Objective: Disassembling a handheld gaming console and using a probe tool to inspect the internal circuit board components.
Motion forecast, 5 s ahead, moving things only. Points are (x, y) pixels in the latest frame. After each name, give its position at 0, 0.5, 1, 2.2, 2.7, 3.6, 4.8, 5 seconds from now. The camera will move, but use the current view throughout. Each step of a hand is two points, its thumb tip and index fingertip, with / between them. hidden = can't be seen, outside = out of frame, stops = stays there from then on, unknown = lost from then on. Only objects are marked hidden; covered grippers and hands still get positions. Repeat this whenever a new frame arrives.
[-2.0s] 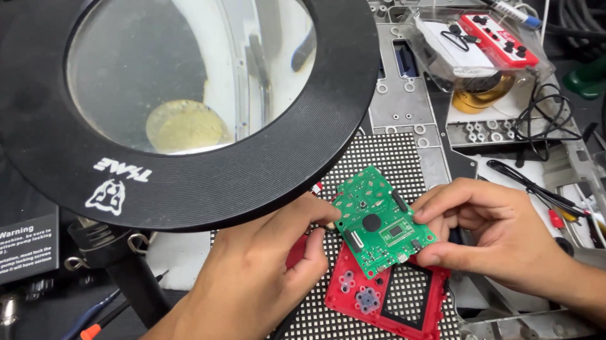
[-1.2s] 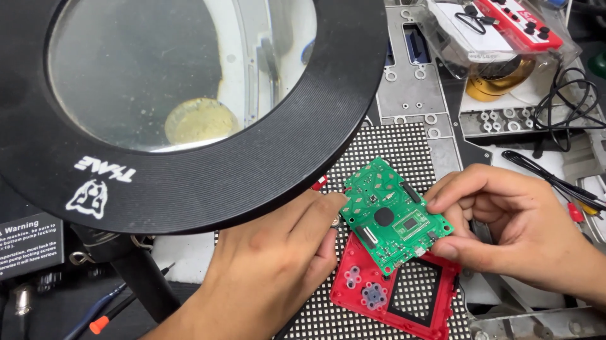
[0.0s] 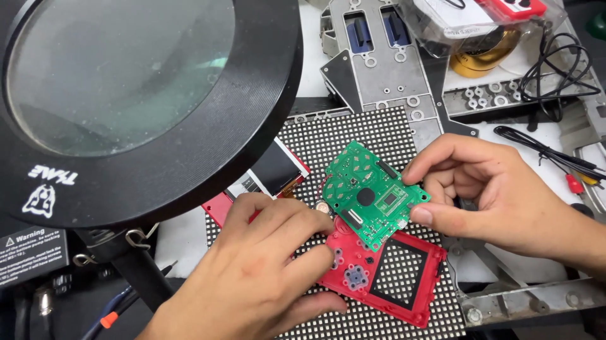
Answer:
green circuit board: (373, 196) (373, 196) (371, 196) (367, 203) (364, 205) (362, 204) (367, 209) (370, 212)
red console front shell with button pads: (377, 270) (377, 271) (373, 272) (243, 230) (244, 189) (236, 188) (226, 211) (334, 126)
left hand: (351, 306)/(316, 264) (327, 264)/(312, 288) (320, 263)/(309, 291) (206, 285)/(192, 292) (224, 226)/(209, 230) (214, 222)/(197, 233) (208, 258)/(186, 265) (300, 170)/(276, 178)
right hand: (413, 214)/(409, 186) (415, 215)/(410, 184) (415, 216)/(408, 184) (411, 224)/(404, 193) (402, 234)/(383, 179) (401, 240)/(380, 180) (405, 237)/(385, 183) (405, 240)/(388, 187)

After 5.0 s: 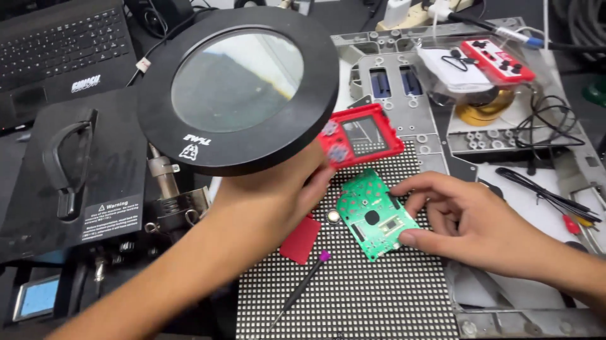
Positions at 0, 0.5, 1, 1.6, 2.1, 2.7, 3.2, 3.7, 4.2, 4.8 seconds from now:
green circuit board: (376, 216) (381, 220) (381, 220) (376, 221) (366, 212) (357, 212) (353, 214) (357, 224) (360, 224) (364, 225)
red console front shell with button pads: (352, 139) (404, 136) (396, 121) (389, 121) (380, 122) stops
left hand: (327, 167)/(310, 170) (388, 157)/(373, 159) (378, 136)/(371, 135) (367, 133)/(363, 133) (377, 281)/(365, 176) (359, 262)/(354, 178) (349, 262)/(352, 191) (351, 281)/(361, 200) (352, 287)/(364, 203) (340, 230)/(338, 248)
right hand: (403, 240)/(392, 197) (407, 250)/(397, 211) (407, 250)/(396, 213) (403, 244)/(393, 213) (401, 222)/(385, 206) (387, 229)/(374, 212) (377, 252)/(375, 230) (373, 263)/(375, 250) (377, 263)/(377, 251) (379, 264)/(377, 250)

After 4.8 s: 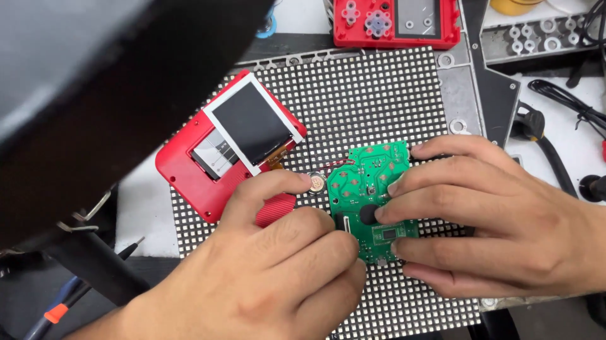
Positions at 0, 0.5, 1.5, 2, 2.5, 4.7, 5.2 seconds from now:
green circuit board: (374, 206) (368, 201) (368, 205) (369, 185) (366, 194) (356, 191) (356, 191)
blue soldering iron with orange band: (59, 303) (59, 303) (59, 303) (5, 339) (50, 296) hidden hidden
left hand: (345, 246)/(341, 272) (372, 247)/(371, 255) outside outside outside unknown
right hand: (405, 272)/(399, 248) (405, 264)/(400, 241) (424, 301)/(424, 284) (398, 302)/(384, 280) (397, 322)/(379, 296) outside outside

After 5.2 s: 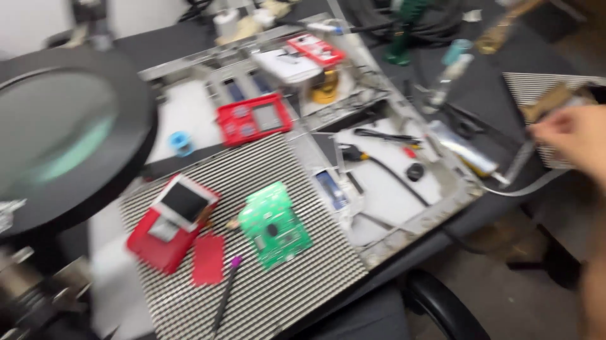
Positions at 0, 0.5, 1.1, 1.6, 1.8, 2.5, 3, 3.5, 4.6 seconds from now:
green circuit board: (275, 227) (275, 227) (285, 224) (292, 236) (293, 236) (296, 240) stops
metal tweezers: (523, 157) (369, 219) (251, 242) (259, 239) (262, 239) (270, 236) stops
right hand: (528, 128)/(537, 138) (410, 176)/(399, 176) (289, 191)/(285, 188) (302, 238)/(263, 199) (299, 237)/(263, 198) (297, 239)/(264, 202) stops

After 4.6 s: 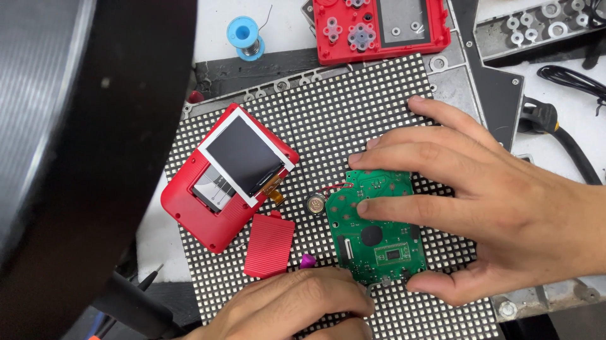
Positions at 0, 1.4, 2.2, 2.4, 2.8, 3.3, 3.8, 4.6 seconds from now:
green circuit board: (376, 228) (393, 265) (396, 240) (395, 239) (395, 237) (401, 240) (402, 240) (395, 234)
metal tweezers: (369, 297) outside (393, 337) (394, 336) (393, 330) (397, 334) (398, 334) outside
left hand: (362, 308)/(365, 314) outside outside (404, 338)/outside outside (402, 339)/outside (404, 337)/outside outside
right hand: (403, 286)/(365, 216) (428, 332)/(397, 189) (413, 280)/(393, 212) (412, 279)/(393, 212) (413, 276)/(394, 214) (418, 278)/(398, 219) (419, 274)/(401, 214) (430, 295)/(397, 215)

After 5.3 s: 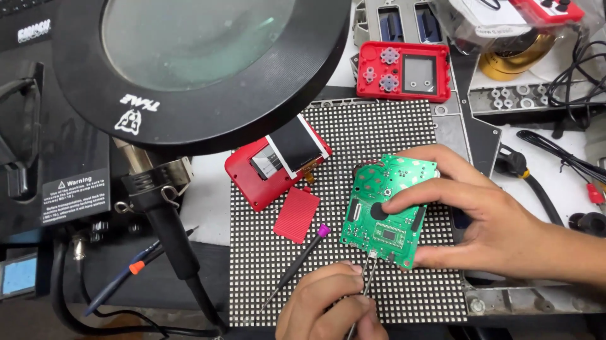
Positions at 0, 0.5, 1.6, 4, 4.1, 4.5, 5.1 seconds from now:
green circuit board: (388, 209) (384, 210) (390, 213) (406, 193) (376, 209) (374, 215) (379, 217)
metal tweezers: (360, 307) (345, 301) (352, 316) hidden hidden hidden hidden
left hand: (365, 298)/(368, 300) (347, 293)/(347, 311) (364, 257)/(370, 247) unknown
right hand: (410, 260)/(390, 211) (406, 258)/(386, 212) (407, 255)/(389, 211) (438, 241)/(391, 150) (413, 249)/(371, 157) (403, 254)/(380, 196) (409, 266)/(377, 202)

